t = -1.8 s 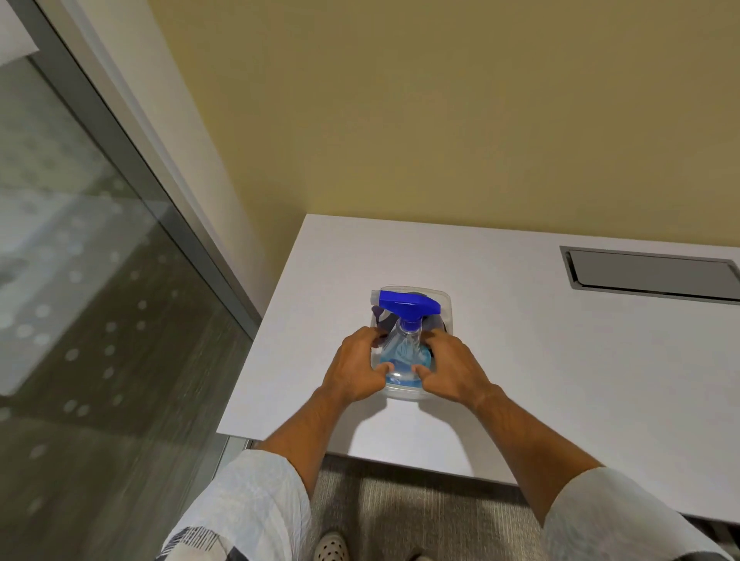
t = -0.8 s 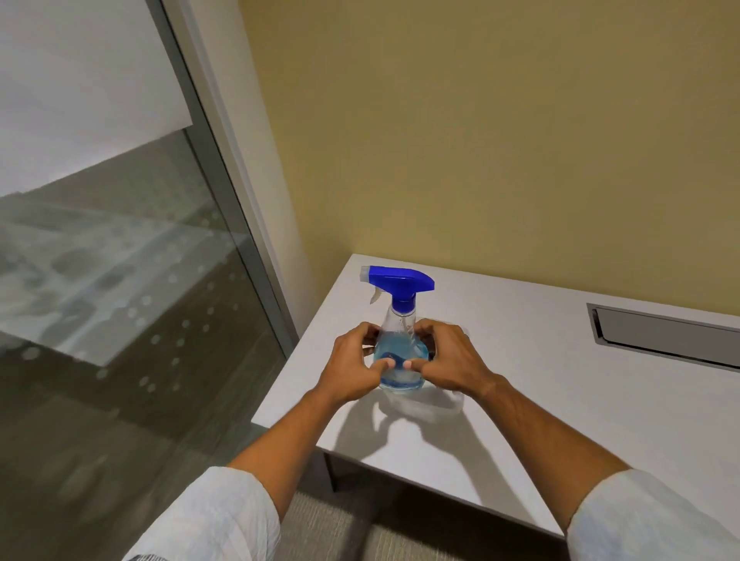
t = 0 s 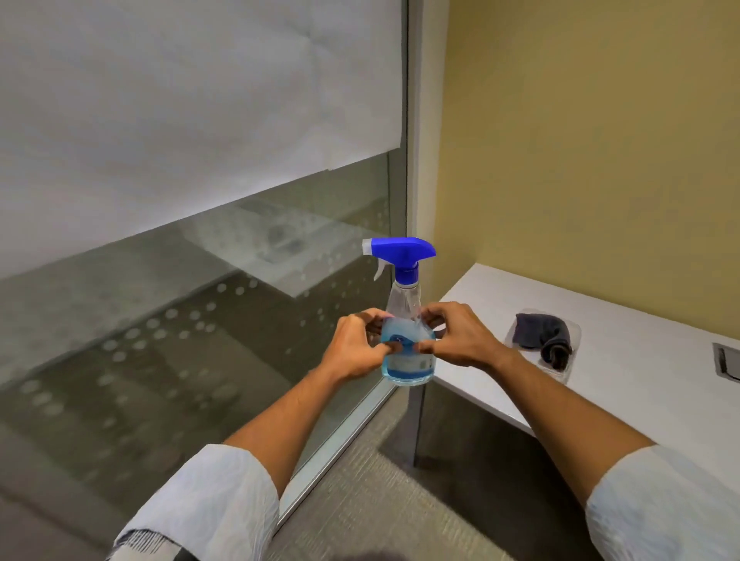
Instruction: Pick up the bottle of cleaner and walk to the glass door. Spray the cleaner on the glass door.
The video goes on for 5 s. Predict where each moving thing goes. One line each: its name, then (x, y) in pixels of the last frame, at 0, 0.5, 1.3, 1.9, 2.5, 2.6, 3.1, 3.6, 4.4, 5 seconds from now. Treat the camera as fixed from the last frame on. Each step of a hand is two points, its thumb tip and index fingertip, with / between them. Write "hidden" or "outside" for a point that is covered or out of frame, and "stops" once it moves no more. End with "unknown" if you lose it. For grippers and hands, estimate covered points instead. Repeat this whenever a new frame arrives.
spray bottle of blue cleaner: (406, 320) (261, 393) outside hidden hidden hidden hidden hidden hidden hidden
left hand: (400, 350)/(397, 323) (261, 438)/(246, 404) outside unknown
right hand: (411, 345)/(415, 323) (268, 436)/(276, 392) outside unknown

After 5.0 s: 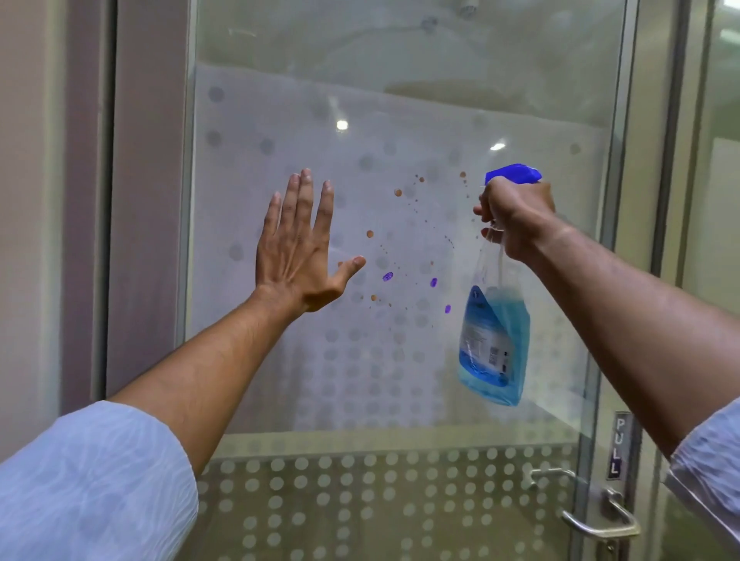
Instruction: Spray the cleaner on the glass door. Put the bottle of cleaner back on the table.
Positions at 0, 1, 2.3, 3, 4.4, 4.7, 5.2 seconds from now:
spray bottle of blue cleaner: (498, 295) (623, 479) outside outside outside hidden hidden
left hand: (359, 255)/(323, 180) (596, 505)/(571, 424) outside outside outside outside outside
right hand: (490, 204)/(486, 195) (607, 394)/(589, 367) outside outside unknown

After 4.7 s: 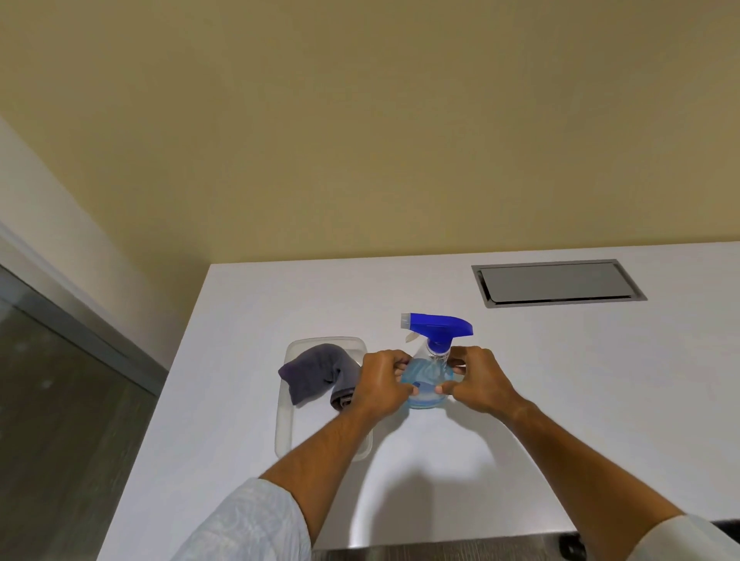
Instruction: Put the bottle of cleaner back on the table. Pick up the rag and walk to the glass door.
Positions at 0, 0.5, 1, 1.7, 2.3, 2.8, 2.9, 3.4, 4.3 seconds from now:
dark gray and purple rag: (323, 369) (323, 369) (323, 369) (323, 369) (321, 370) (323, 370) (323, 370) (310, 364) (321, 345)
left hand: (418, 390)/(410, 364) (418, 391)/(411, 365) (423, 412)/(394, 356) (343, 436)/(295, 369) (299, 382)/(289, 362) (293, 372)/(291, 360) (289, 372)/(291, 361) (267, 348)/(260, 328) (280, 331)/(274, 325)
right hand: (432, 388)/(439, 359) (434, 392)/(438, 362) (433, 398)/(454, 369) (343, 421)/(361, 365) (324, 363)/(331, 349) (330, 356)/(336, 348) (333, 357)/(336, 351) (330, 351)/(330, 344) (342, 341)/(349, 331)

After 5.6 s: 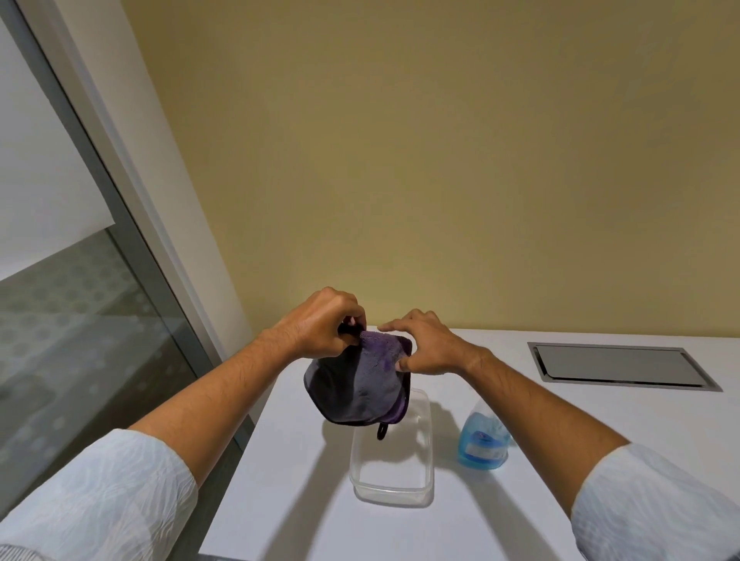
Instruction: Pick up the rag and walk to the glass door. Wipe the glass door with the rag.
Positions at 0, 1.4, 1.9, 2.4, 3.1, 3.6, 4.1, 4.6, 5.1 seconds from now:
dark gray and purple rag: (360, 379) (343, 361) (332, 365) (285, 430) hidden hidden hidden hidden hidden
left hand: (352, 338)/(361, 329) (298, 334)/(293, 322) (279, 336)/(275, 325) (189, 414)/(174, 401) unknown
right hand: (399, 366)/(381, 335) (376, 325)/(380, 315) (371, 320)/(372, 313) (316, 354)/(314, 343) unknown

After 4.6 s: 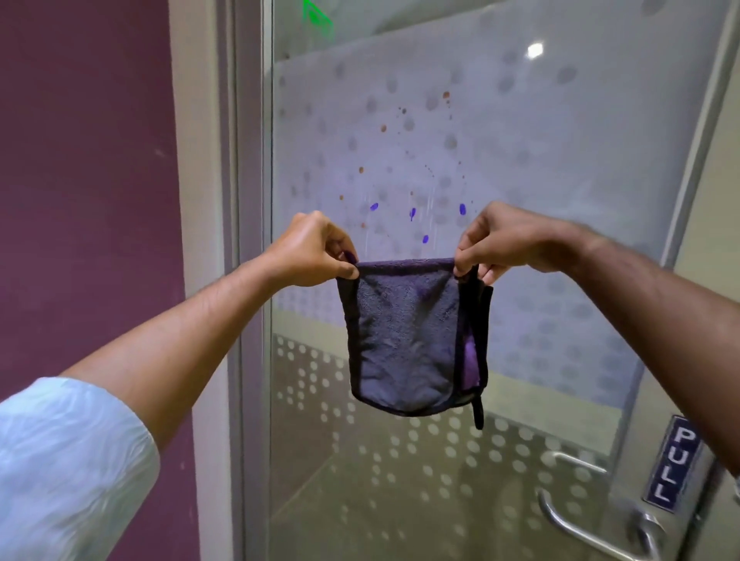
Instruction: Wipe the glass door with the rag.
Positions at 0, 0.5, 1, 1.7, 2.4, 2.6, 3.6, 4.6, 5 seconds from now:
dark gray and purple rag: (414, 335) (378, 242) (401, 204) (397, 203) (407, 196) (376, 193) (442, 223) (446, 183) (486, 147)
left hand: (355, 272)/(352, 263) (337, 189)/(335, 180) (365, 147)/(371, 140) (367, 145)/(366, 129) (325, 159)/(308, 125) (324, 160)/(308, 125) (325, 169)/(311, 133) (326, 172)/(312, 137) (327, 173)/(313, 138)
right hand: (456, 268)/(459, 271) (418, 184)/(416, 183) (437, 143)/(435, 137) (359, 194)/(398, 157) (390, 185)/(397, 148) (364, 195)/(360, 159) (434, 217)/(433, 176) (436, 192)/(429, 152) (465, 132)/(477, 85)

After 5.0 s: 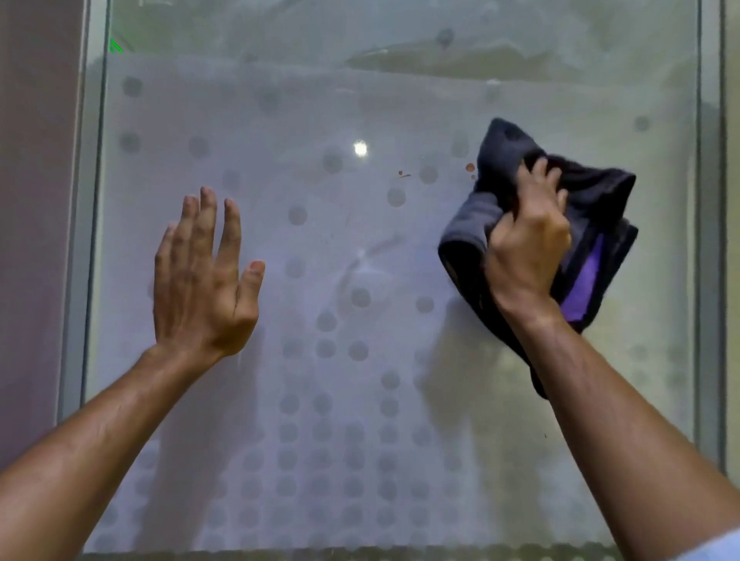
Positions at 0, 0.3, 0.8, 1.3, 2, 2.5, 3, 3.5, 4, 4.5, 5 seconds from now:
dark gray and purple rag: (539, 241) (391, 245) (457, 166) (436, 235) (425, 352) (416, 455) (453, 527) (476, 525) (508, 517) (540, 395) (568, 269)
left hand: (255, 260)/(224, 197) (255, 263)/(225, 199) (252, 261)/(223, 198) (245, 277)/(218, 214) (251, 331)/(227, 271) (255, 365)/(232, 305) (256, 366)/(233, 305) (257, 366)/(233, 307) (254, 367)/(232, 306) (255, 369)/(232, 306) (262, 339)/(231, 274)
right hand: (508, 219)/(515, 163) (359, 257)/(343, 200) (410, 146)/(409, 86) (397, 229)/(389, 171) (385, 351)/(370, 296) (389, 442)/(369, 389) (424, 500)/(401, 450) (456, 520)/(428, 458) (504, 499)/(481, 438) (510, 386)/(502, 328) (534, 245)/(543, 188)

